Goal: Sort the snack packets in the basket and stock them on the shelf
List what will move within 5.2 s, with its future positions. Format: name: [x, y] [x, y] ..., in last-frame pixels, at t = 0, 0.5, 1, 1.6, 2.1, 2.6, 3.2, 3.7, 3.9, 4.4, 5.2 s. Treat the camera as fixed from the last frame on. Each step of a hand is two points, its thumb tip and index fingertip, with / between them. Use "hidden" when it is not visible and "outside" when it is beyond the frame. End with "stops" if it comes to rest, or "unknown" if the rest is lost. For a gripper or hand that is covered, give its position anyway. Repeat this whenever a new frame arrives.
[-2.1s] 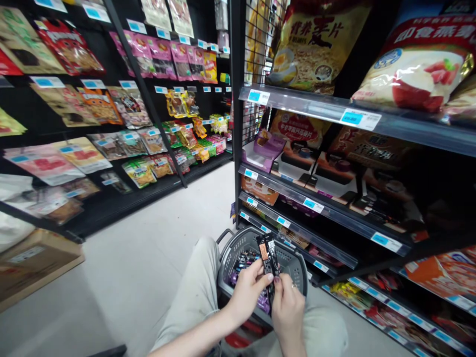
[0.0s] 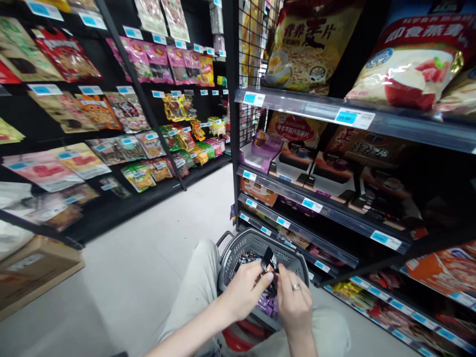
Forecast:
bunch of black stick packets with orange labels: [271, 266] [273, 271] [279, 277] [274, 276] [266, 282] [259, 290] [256, 267] [255, 261] [253, 258] [256, 264] [257, 262]
left hand: [272, 271]/[273, 280] [268, 268]/[270, 278] [276, 279]/[277, 288] [274, 272]/[279, 271] [265, 260]/[267, 265] [262, 251]/[265, 254] [247, 242]/[250, 241] [254, 257]/[254, 245] [262, 270]/[262, 264] [262, 267]/[261, 265] [259, 264]/[259, 266]
right hand: [278, 278]/[277, 265] [278, 276]/[278, 268] [287, 279]/[281, 277] [278, 279]/[275, 284] [264, 287]/[267, 275] [263, 294]/[262, 272] [266, 287]/[264, 271] [268, 287]/[265, 263] [264, 283]/[264, 268] [270, 290]/[267, 279] [258, 304]/[259, 296]

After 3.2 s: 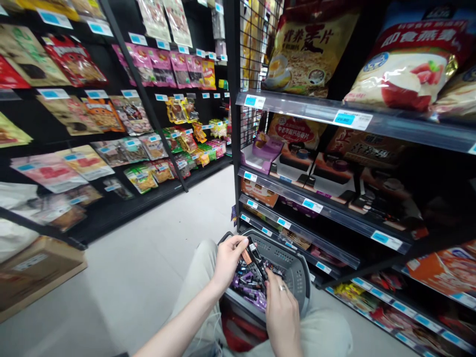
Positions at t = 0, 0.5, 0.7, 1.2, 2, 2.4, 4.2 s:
bunch of black stick packets with orange labels: [257, 265] [256, 260] [255, 257] [258, 262] [258, 261] [279, 282] [292, 286]
left hand: [248, 240]/[251, 240] [255, 255]/[255, 244] [263, 268]/[263, 263] [264, 265]/[262, 263] [260, 262]/[261, 264] [276, 291]/[280, 284] [263, 280]/[267, 276]
right hand: [267, 285]/[265, 269] [269, 285]/[266, 262] [265, 281]/[265, 267] [271, 289]/[268, 278] [259, 302]/[260, 294] [280, 276]/[278, 267] [323, 296]/[319, 285]

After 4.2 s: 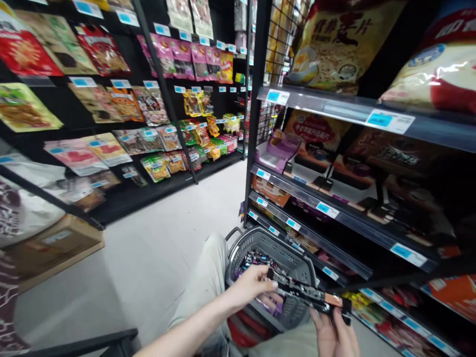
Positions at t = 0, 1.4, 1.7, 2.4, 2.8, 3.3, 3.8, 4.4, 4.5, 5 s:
bunch of black stick packets with orange labels: hidden hidden hidden [369, 244] [272, 290] [268, 289] [263, 290] [263, 288] [263, 287] [263, 308]
right hand: [341, 309]/[336, 296] [386, 232]/[381, 229] unknown

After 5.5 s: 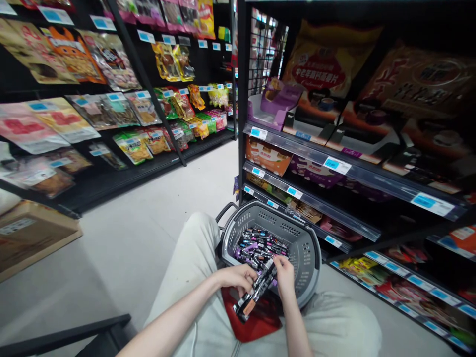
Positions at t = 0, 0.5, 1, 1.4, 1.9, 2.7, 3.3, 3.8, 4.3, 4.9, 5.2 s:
bunch of black stick packets with orange labels: [255, 291] [254, 287] [255, 263] [245, 246] [247, 246] [263, 262] hidden hidden hidden hidden hidden
bunch of black stick packets with orange labels: hidden hidden hidden hidden hidden hidden hidden hidden [357, 195] [263, 254] [264, 255]
left hand: [255, 296]/[255, 291] [259, 289]/[252, 285] [258, 268]/[257, 267] [240, 238]/[242, 239] [242, 240]/[243, 239] [248, 246]/[249, 248] unknown
right hand: [274, 256]/[271, 259] [265, 258]/[263, 260] [261, 261]/[260, 257] [260, 262]/[262, 260] [265, 260]/[266, 256] [288, 265]/[290, 268] [428, 166]/[428, 159] [415, 154]/[411, 148] [362, 193]/[380, 185] [288, 249]/[280, 246] [282, 257]/[287, 240]

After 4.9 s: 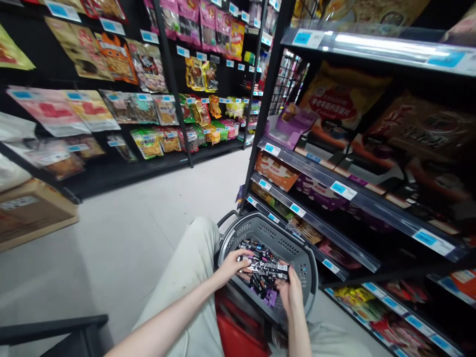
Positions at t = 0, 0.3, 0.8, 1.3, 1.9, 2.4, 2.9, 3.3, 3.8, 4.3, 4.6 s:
bunch of black stick packets with orange labels: [263, 268] [264, 270] [264, 271] [260, 272] [259, 273] [262, 275] [262, 275] [260, 273] [262, 277] [263, 270] [263, 269]
left hand: [252, 261]/[254, 255] [253, 273]/[255, 260] [253, 267]/[256, 262] [251, 263]/[251, 260] [249, 261]/[247, 263] [249, 259]/[246, 265] [249, 260]/[247, 266] [247, 258]/[244, 265] [248, 271]/[250, 264] [248, 265]/[250, 262] [249, 264]/[251, 259]
right hand: [289, 266]/[281, 263] [283, 274]/[288, 257] [281, 279]/[279, 269] [281, 273]/[277, 274] [278, 277]/[273, 278] [285, 272]/[279, 275] [284, 277]/[280, 279] [282, 278]/[282, 279] [286, 277]/[287, 283] [289, 271]/[288, 272] [287, 271]/[287, 268]

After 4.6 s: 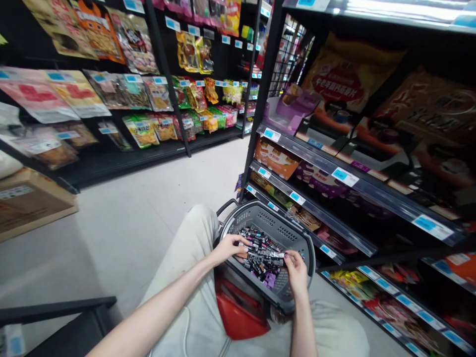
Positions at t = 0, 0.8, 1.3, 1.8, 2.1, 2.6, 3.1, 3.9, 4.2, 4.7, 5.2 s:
bunch of black stick packets with orange labels: [263, 254] [261, 253] [249, 276] [246, 285] [252, 268] [246, 246] [256, 245] [264, 257] [257, 266] [255, 266] [261, 263]
left hand: [249, 250]/[250, 245] [249, 250]/[250, 246] [255, 280]/[245, 278] [251, 288]/[247, 283] [255, 262]/[257, 259] [246, 240]/[246, 238] [244, 237]/[241, 232] [249, 261]/[249, 257] [251, 274]/[248, 271] [254, 271]/[243, 268] [251, 276]/[255, 270]
right hand: [285, 256]/[285, 254] [277, 253]/[279, 249] [270, 254]/[266, 255] [264, 254]/[264, 258] [265, 253]/[263, 247] [250, 264]/[251, 257] [275, 253]/[276, 251] [286, 260]/[285, 256] [279, 259]/[277, 256] [272, 254]/[271, 251] [285, 251]/[282, 253]

